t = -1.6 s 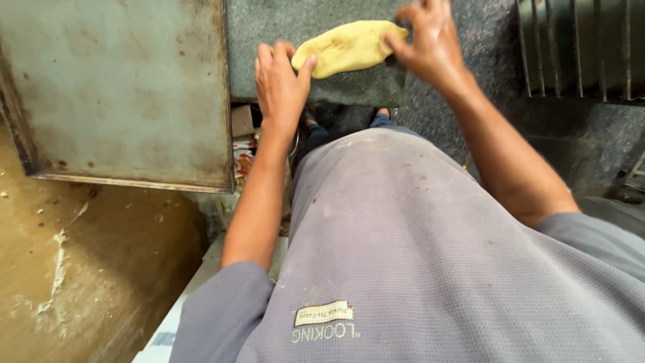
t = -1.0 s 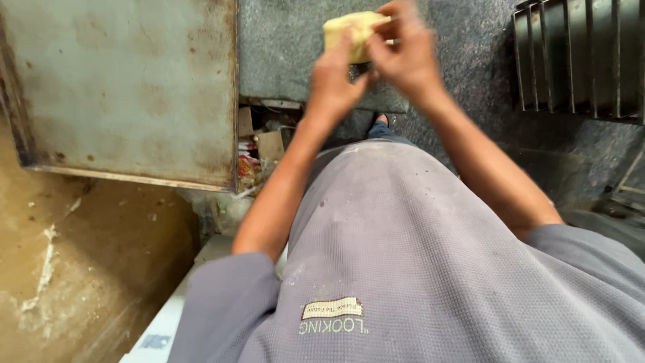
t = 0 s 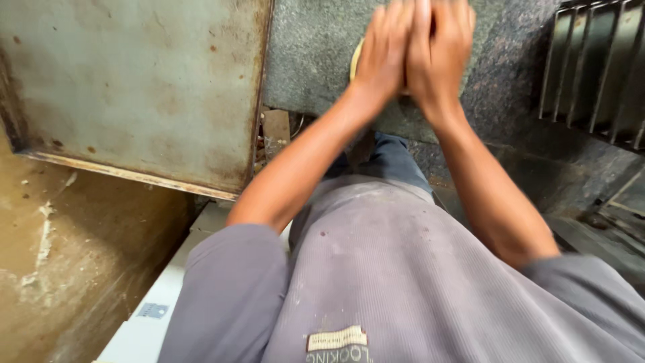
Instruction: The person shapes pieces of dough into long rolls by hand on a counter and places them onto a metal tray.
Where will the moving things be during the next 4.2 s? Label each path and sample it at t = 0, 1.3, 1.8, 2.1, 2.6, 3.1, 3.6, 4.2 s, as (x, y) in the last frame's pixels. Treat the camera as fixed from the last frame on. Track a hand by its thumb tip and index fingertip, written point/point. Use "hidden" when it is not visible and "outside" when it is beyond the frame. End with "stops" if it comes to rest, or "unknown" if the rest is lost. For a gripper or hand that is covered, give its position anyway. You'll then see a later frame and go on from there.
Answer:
yellow dough piece: (401, 65) (397, 67) (400, 37) (400, 60) (392, 68) (360, 68) outside outside
left hand: (408, 46)/(407, 23) (408, 65)/(418, 28) (404, 30)/outside (398, 37)/outside (393, 91)/(368, 35) (305, 79)/(300, 39) outside (514, 8)/outside
right hand: (425, 16)/(426, 24) (394, 80)/(423, 30) (405, 42)/(424, 8) (405, 41)/(418, 5) (416, 88)/(445, 44) (387, 100)/(394, 64) (270, 6)/outside outside

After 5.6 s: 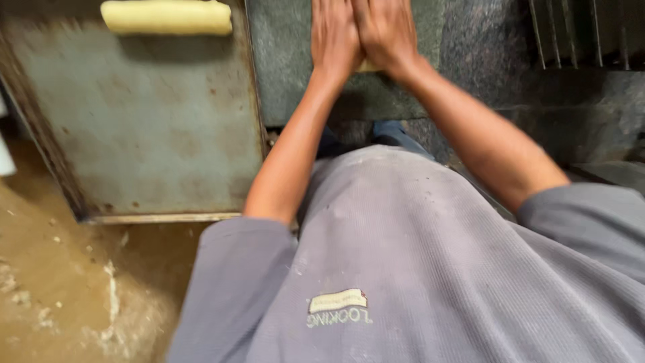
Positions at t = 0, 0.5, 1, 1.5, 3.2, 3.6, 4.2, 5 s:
yellow dough piece: hidden (361, 60) (368, 56) (363, 54) (360, 68) (367, 46) (368, 39) (360, 42)

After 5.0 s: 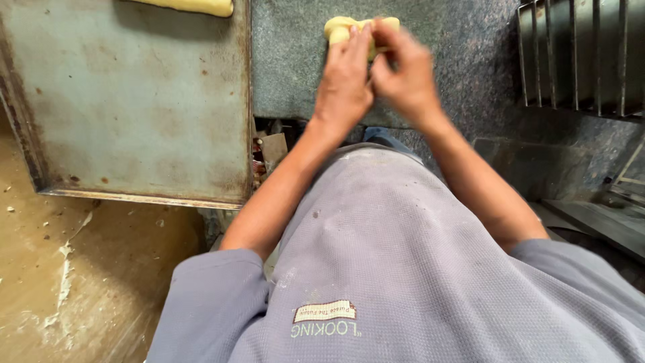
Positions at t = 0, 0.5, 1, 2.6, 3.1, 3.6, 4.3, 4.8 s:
yellow dough piece: (361, 36) (363, 44) (365, 52) (369, 44) (365, 60) (367, 21) (371, 45) (282, 63)

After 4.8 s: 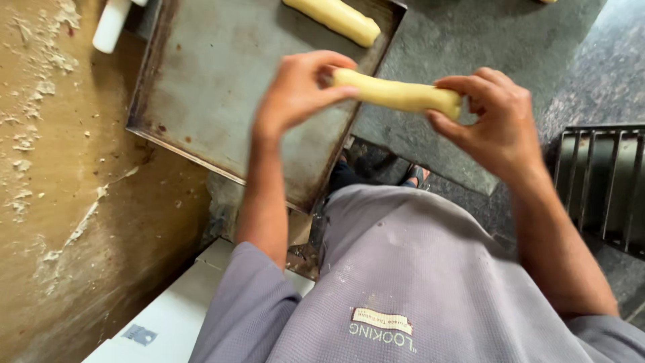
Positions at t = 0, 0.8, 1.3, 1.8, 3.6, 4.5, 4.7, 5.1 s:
yellow dough piece: (396, 94) (311, 56) stops
yellow dough piece: hidden outside (561, 150) (519, 94) (485, 109) (481, 130) (497, 107) (481, 95)
left hand: (355, 90)/(352, 62) outside (564, 148)/(570, 124) (527, 58)/(513, 75) (490, 76)/(484, 49) (454, 127)/(443, 119) (432, 90)/(411, 78) (481, 107)/(478, 69)
right hand: (432, 112)/(439, 80) (493, 152)/(515, 137) (598, 116)/(582, 115) (538, 90)/(544, 78) (494, 72)/(498, 59) (512, 131)/(520, 130) (568, 116)/(578, 111) (496, 104)/(498, 96)

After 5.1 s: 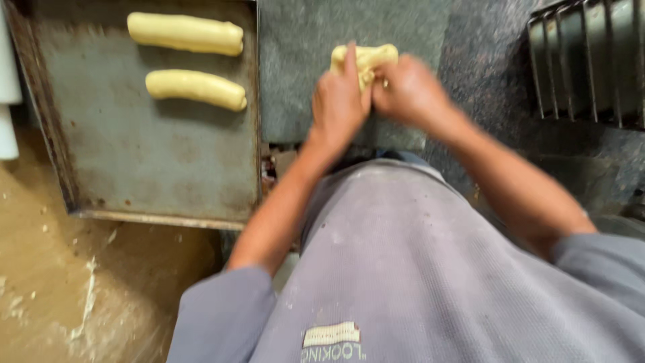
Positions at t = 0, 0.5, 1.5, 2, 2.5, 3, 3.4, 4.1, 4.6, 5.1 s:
yellow dough piece: (197, 88) (197, 88) (197, 88) (197, 88) (197, 88) (197, 88) (197, 88) (197, 88) (198, 73) (188, 90)
yellow dough piece: (364, 65) (368, 62) (368, 59) (368, 70) (369, 37) (369, 22) (375, 67) (198, 153) (189, 150) (189, 150)
left hand: (371, 74)/(350, 38) (373, 10)/(366, 5) (364, 6)/outside (369, 66)/(363, 31) (376, 4)/outside outside (350, 89)/(323, 50) (152, 162)/(122, 133) (160, 60)/(132, 49) (131, 114)/(107, 112)
right hand: (380, 69)/(380, 59) outside (363, 23)/outside (360, 88)/(380, 30) (362, 23)/outside outside (410, 73)/(434, 27) (252, 169)/(243, 145) (224, 107)/(215, 75) (224, 140)/(208, 102)

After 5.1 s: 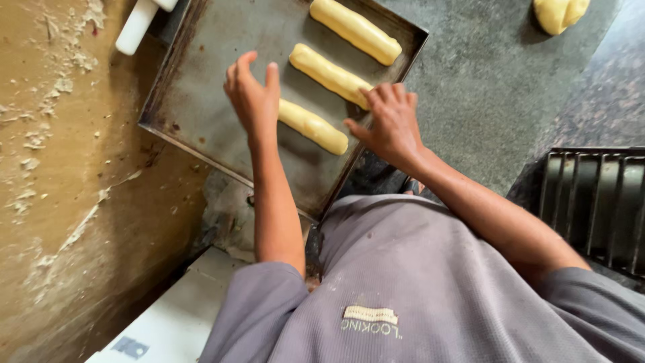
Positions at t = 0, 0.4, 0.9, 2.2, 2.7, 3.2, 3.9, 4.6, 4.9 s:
yellow dough piece: (307, 125) (312, 117) (315, 111) stops
yellow dough piece: (560, 13) (560, 13) (560, 13) hidden (510, 77) (496, 116) (503, 115) (522, 115) (511, 125)
left hand: (273, 71)/(255, 60) (292, 101)/(278, 79) (354, 60)/(339, 41) (452, 88)/(454, 77) (453, 85)/(452, 79) (499, 91)/(500, 69) (466, 119)/(449, 107) (488, 152)/(514, 116) (528, 91)/(519, 82)
right hand: (351, 128)/(361, 90) (338, 152)/(341, 129) (457, 136)/(469, 119) (572, 97)/(571, 96) (491, 68)/(495, 62) (483, 112)/(500, 90) (526, 130)/(536, 129) (498, 150)/(528, 114) (545, 72)/(539, 88)

